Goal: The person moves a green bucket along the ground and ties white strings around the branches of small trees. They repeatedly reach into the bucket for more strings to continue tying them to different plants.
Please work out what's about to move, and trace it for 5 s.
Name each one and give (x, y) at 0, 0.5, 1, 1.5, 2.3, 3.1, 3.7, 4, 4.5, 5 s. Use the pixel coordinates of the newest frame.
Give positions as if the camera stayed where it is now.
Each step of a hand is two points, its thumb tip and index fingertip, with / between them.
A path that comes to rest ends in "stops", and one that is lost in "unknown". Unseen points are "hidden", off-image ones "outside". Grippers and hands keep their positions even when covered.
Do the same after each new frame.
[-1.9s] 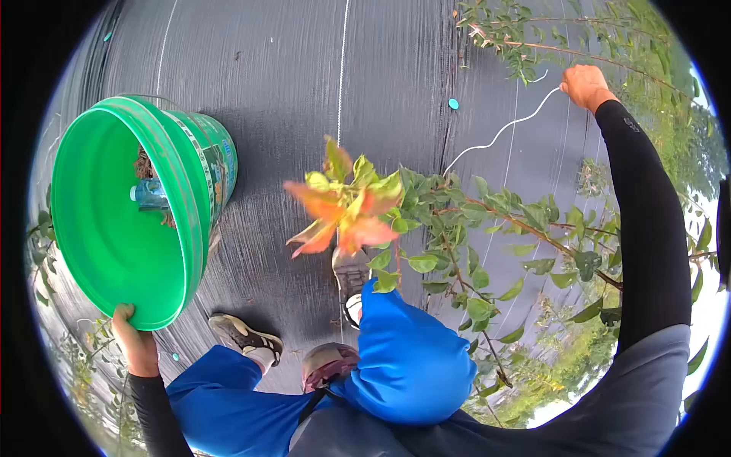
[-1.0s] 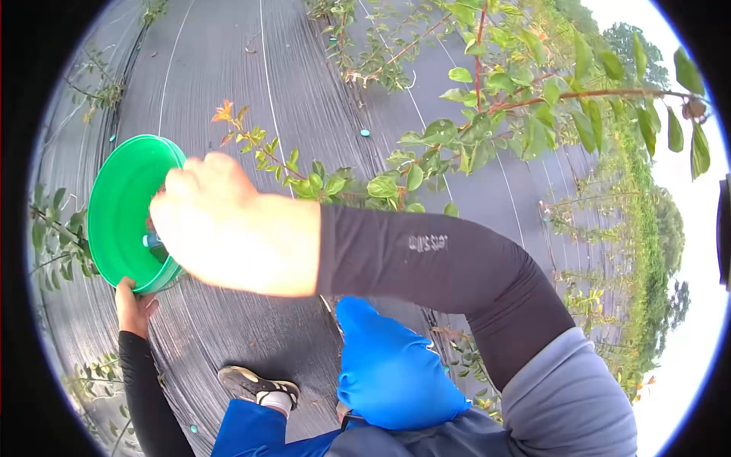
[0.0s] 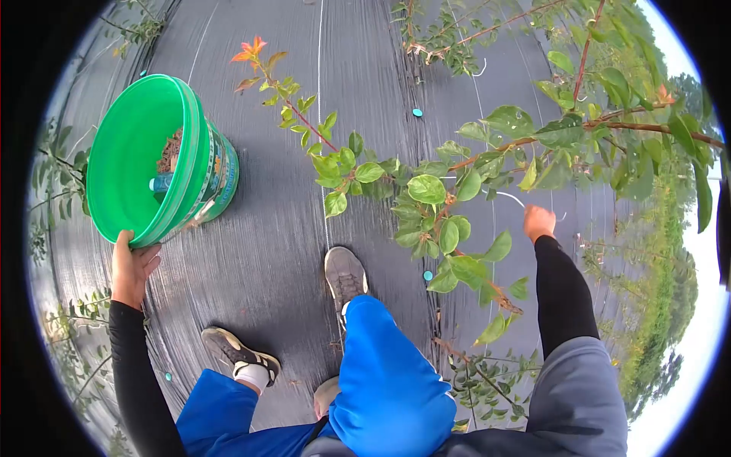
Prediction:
green plastic bucket: (160, 162) (160, 164) (160, 164) (160, 164) (160, 164) (160, 164) (160, 164) (161, 153) (160, 101) (205, 59)
white wire string: (503, 194) (427, 273) (425, 312) outside outside hidden hidden hidden hidden hidden
left hand: (129, 229)/(143, 229) (163, 397)/(157, 357) (202, 453)/(165, 423) outside unknown
right hand: (528, 217)/(530, 214) (428, 316)/(425, 315) (425, 388)/(425, 387) outside outside outside (229, 282)/(241, 263) (332, 149)/(328, 129) (385, 198)/(389, 201) (392, 265)/(393, 265)

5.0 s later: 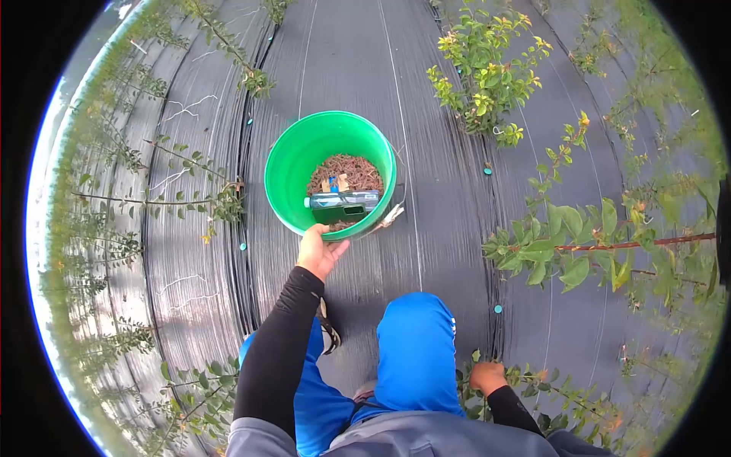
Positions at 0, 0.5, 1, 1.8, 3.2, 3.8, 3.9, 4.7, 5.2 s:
green plastic bucket: (331, 177) (340, 169) (339, 182) (342, 191) (348, 189) (352, 190) (353, 191) (359, 192) (373, 198)
left hand: (326, 227)/(332, 224) (339, 219)/(343, 215) (336, 225)/(339, 222) (346, 202)/(342, 202) (339, 206)/(335, 200) (343, 209)/(340, 205) (340, 209)/(337, 203) (337, 213)/(335, 204) (354, 214)/(348, 208)
right hand: (477, 384)/(478, 379) (460, 383)/(464, 384) (458, 358)/(459, 351) (508, 286)/(503, 284) (500, 276)/(505, 268) (507, 267)/(501, 264) (506, 272)/(501, 269) (500, 264)/(497, 265) (501, 268)/(499, 266)

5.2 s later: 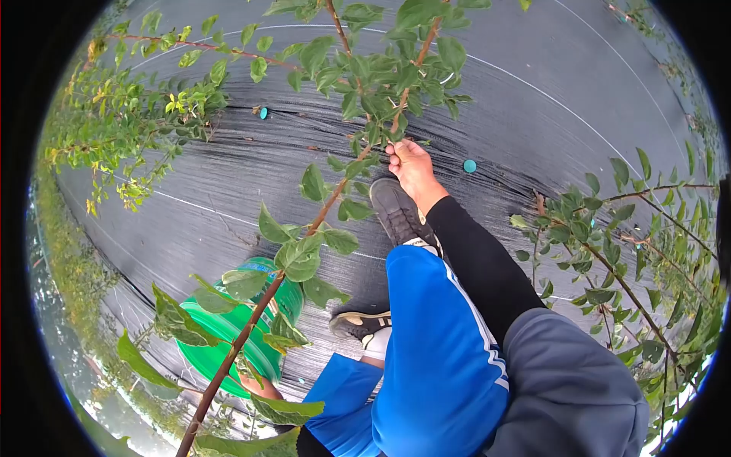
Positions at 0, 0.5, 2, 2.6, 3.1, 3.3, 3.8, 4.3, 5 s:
handful of small wooden clips: hidden hidden (406, 197) hidden hidden hidden (421, 129) hidden hidden
left hand: (248, 363)/(245, 357) (247, 365)/(244, 356) (342, 247)/(329, 234) (372, 298)/(362, 285) (370, 300)/(359, 287) stops
right hand: (397, 142)/(394, 143) (400, 145)/(398, 142) (409, 204)/(397, 192) (417, 120)/(411, 122) (404, 110)/(406, 105) (406, 113)/(405, 108) (423, 114)/(415, 114) (410, 101)/(402, 103) (416, 106)/(399, 105)

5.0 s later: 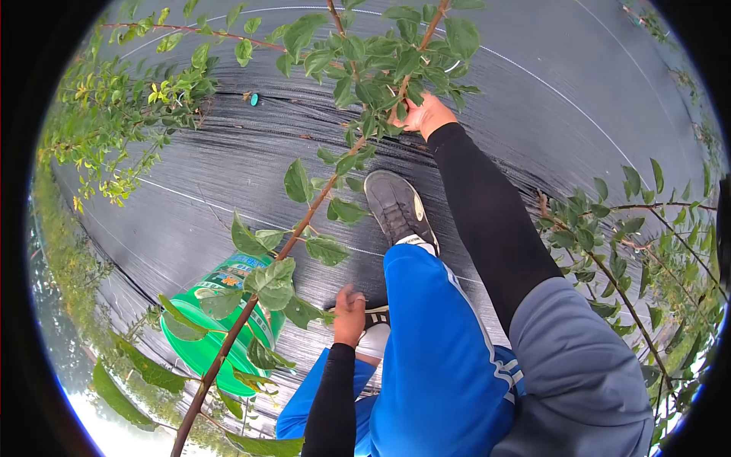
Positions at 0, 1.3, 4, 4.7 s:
right hand: (417, 95)/(399, 93) (442, 75)/(446, 57) unknown

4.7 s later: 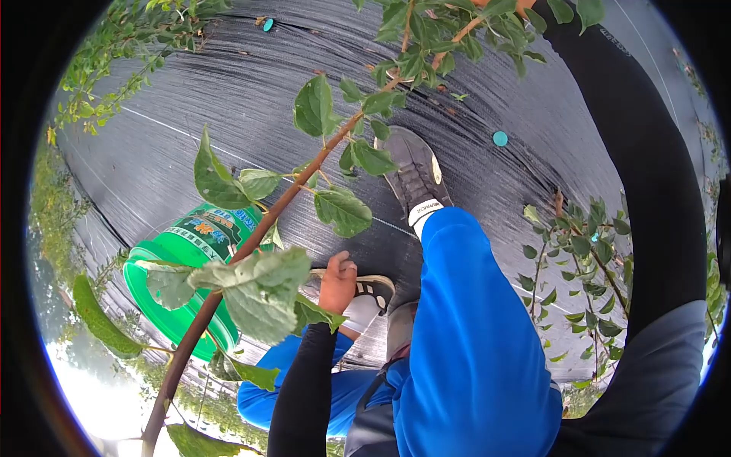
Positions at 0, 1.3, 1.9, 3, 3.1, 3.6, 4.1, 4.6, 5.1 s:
handful of small wooden clips: hidden outside hidden hidden (602, 52) outside (191, 419) hidden hidden
left hand: (351, 267)/(345, 254) (351, 265)/(343, 254) (350, 268)/(344, 257) (353, 296)/(347, 281) (357, 307)/(353, 292) (356, 376)/(345, 358) outside (367, 374)/(367, 363) (356, 365)/(353, 360)
right hand: outside outside outside outside (616, 34)/(609, 33) outside (197, 431)/(172, 417) (224, 407)/(201, 390) (275, 398)/(256, 374)

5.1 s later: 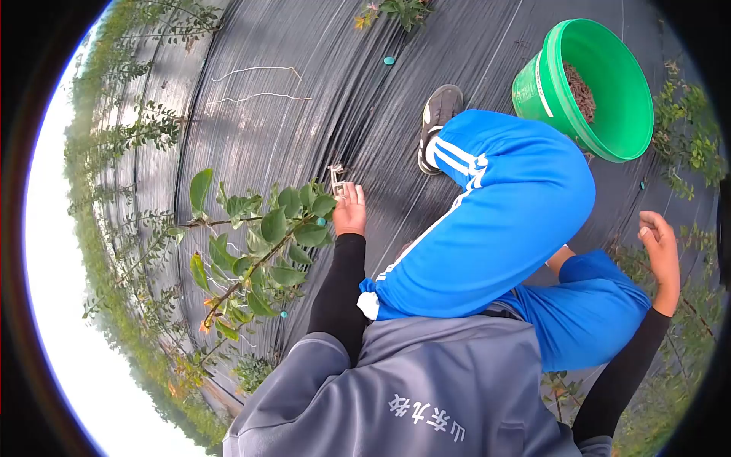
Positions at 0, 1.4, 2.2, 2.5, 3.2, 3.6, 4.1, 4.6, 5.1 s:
handful of small wooden clips: (337, 181) (357, 173) (378, 195) (357, 200) (371, 206) (386, 129) hidden hidden hidden
left hand: (339, 194)/(342, 187) (345, 163)/(351, 164) (376, 184)/(376, 180) (344, 187)/(350, 191) (363, 197)/(365, 198) (369, 108)/(387, 126) (310, 136)/(312, 139) (300, 199)/(297, 196) (309, 206)/(310, 206)
right hand: (645, 231)/(644, 214) (638, 231)/(637, 214) (636, 233)/(634, 215) (634, 231)/(632, 213) (632, 219)/(627, 201) (637, 210)/(631, 193) (633, 221)/(630, 212) (636, 219)/(633, 210) (637, 223)/(635, 216)

